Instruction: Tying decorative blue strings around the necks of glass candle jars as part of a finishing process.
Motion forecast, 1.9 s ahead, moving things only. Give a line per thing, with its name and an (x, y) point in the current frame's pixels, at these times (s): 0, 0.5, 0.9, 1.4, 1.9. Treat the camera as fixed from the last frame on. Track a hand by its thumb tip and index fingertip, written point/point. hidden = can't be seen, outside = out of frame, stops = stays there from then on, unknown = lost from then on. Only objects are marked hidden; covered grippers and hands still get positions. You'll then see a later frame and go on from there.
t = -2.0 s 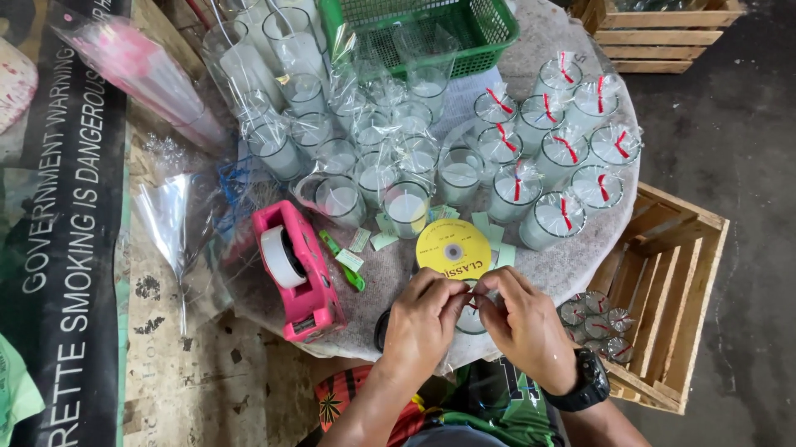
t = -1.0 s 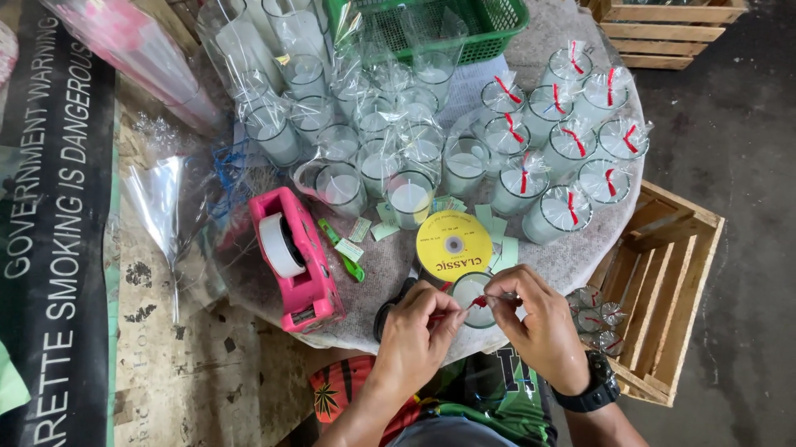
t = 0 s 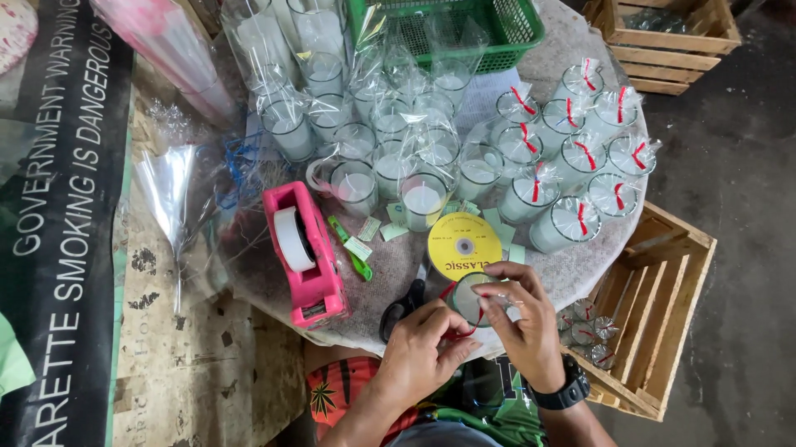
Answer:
black-handled scissors: (403, 307) (403, 307) (403, 307) (422, 310) (418, 330)
left hand: (477, 339)/(461, 331) (471, 327)/(453, 333) (477, 340)/(464, 347) (414, 321)/(408, 295) (406, 350)/(403, 311)
right hand: (483, 300)/(477, 291) (485, 289)/(480, 286) (475, 279)/(474, 280) (468, 322)/(498, 262) (489, 313)/(494, 302)

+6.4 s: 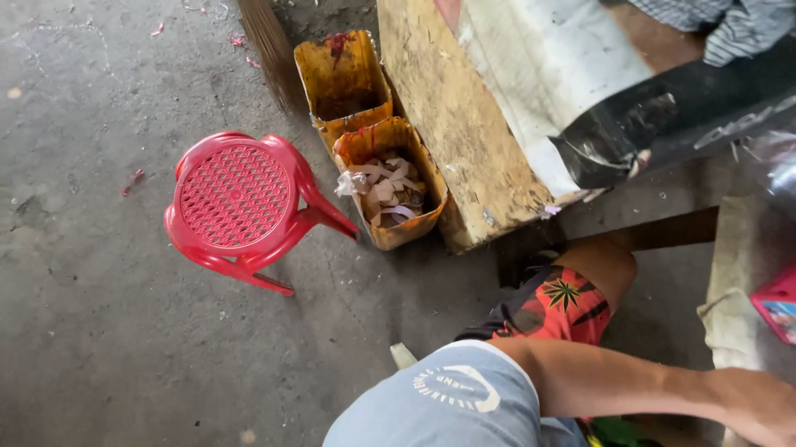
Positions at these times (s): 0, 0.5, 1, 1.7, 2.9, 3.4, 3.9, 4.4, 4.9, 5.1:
left hand: outside/(793, 434) (793, 411)/outside outside outside outside outside outside outside outside outside

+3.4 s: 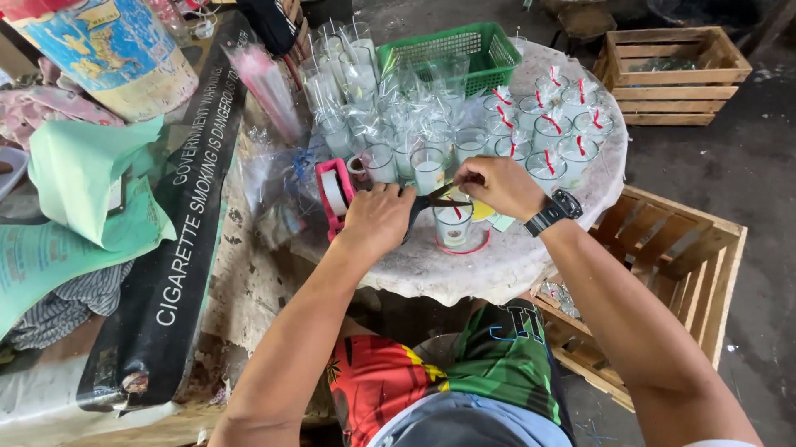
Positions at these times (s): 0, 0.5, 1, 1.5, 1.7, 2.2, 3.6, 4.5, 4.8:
wrapped glass candle with red ribbon: (453, 222) (451, 221) (456, 211) (522, 80) (526, 26) (516, 86) stops
black-handled scissors: (425, 202) (418, 193) (415, 235) (427, 238) (427, 239) (425, 238) (409, 240) stops
glass candle in clear wrap: (470, 145) (470, 145) (470, 145) (470, 145) (470, 145) (470, 145) (463, 155) (446, 220) (446, 218)
left hand: (398, 210)/(405, 200) (390, 199)/(394, 203) (408, 245)/(404, 239) (427, 252)/(416, 227) (429, 252)/(419, 226) (425, 248)/(417, 222) (286, 179)/(287, 174) (299, 164)/(294, 174) (292, 150)/(296, 155)
right hand: (461, 187)/(458, 182) (464, 171)/(461, 165) (449, 234)/(463, 189) (513, 84)/(552, 47) (518, 36)/outside (500, 82)/(518, 73) (459, 108)/(467, 106) (433, 198)/(436, 181) (469, 167)/(463, 153)

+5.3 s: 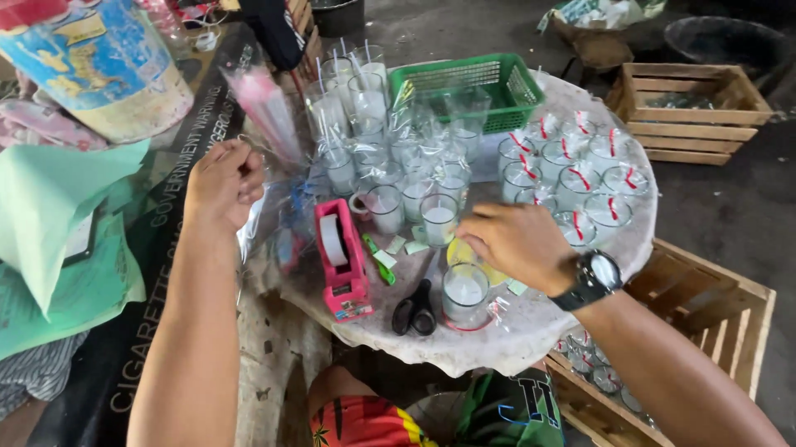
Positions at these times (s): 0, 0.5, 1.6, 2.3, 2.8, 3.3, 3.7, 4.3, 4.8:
thin translucent string: (255, 180) (408, 208) (376, 204) hidden hidden hidden hidden hidden hidden
left hand: (248, 149)/(249, 148) (401, 206)/(397, 206) (372, 197)/(376, 200) (407, 260)/(426, 254) (442, 304)/(438, 252) (449, 305)/(432, 258) (459, 300)/(446, 255) (462, 274)/(454, 274) (461, 271)/(446, 280)
right hand: (467, 239)/(470, 239) (407, 238)/(397, 197) (476, 241)/(463, 221) (452, 321)/(459, 242) (442, 306)/(452, 234) (465, 307)/(464, 225) (459, 289)/(458, 244) (467, 264)/(453, 261) (498, 272)/(491, 289)

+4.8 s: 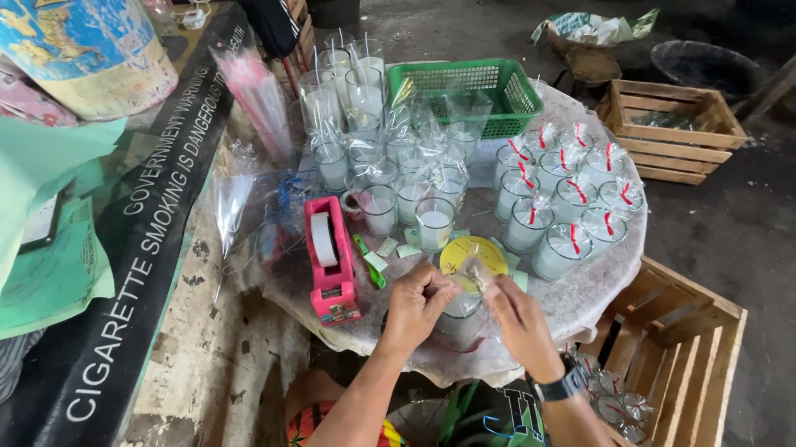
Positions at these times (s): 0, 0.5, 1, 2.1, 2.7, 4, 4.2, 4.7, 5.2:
glass candle in clear wrap: (460, 315) (459, 318) (456, 317) (452, 317) (451, 319) (457, 321) (462, 318) (456, 311) (461, 295)
thin translucent string: hidden hidden hidden hidden hidden (379, 257) (431, 263) (451, 267) (451, 298)
left hand: (458, 286)/(443, 295) (460, 298)/(452, 290) (457, 287)/(446, 289) (454, 287)/(441, 280) (452, 289)/(447, 288) (362, 238)/(357, 248) (427, 251)/(417, 260) (449, 266)/(438, 268) (441, 315)/(441, 325)
right hand: (495, 290)/(487, 306) (480, 294)/(463, 277) (471, 303)/(475, 300) (461, 298)/(463, 276) (458, 298)/(457, 287) (471, 296)/(457, 294) (477, 303)/(455, 297) (469, 290)/(459, 284) (470, 272)/(476, 243)

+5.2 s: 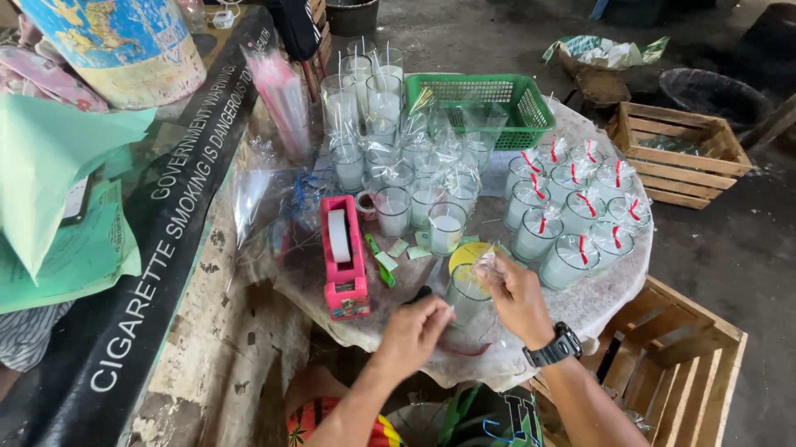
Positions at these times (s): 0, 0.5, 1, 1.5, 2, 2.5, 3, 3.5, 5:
glass candle in clear wrap: (471, 294) (493, 353) (488, 273) (473, 294) (469, 301) (468, 294) (463, 299) (461, 301) (473, 299)
thin translucent string: (460, 298) (484, 301) (511, 304) (494, 311) (458, 276) (470, 291) (462, 292) (456, 275) (481, 270)
left hand: (450, 313)/(450, 323) (469, 285)/(486, 282) (494, 327)/(493, 328) (478, 338)/(481, 349) (428, 271)/(434, 283) (465, 314)/(472, 328) (451, 317)/(449, 326) (409, 268)/(409, 244) (477, 269)/(476, 270)
right hand: (480, 274)/(487, 247) (538, 303)/(531, 313) (543, 273)/(535, 282) (499, 281)/(506, 303) (478, 274)/(472, 270) (484, 268)/(470, 274) (493, 296)/(491, 292) (472, 286)/(463, 284) (488, 271)/(485, 272)

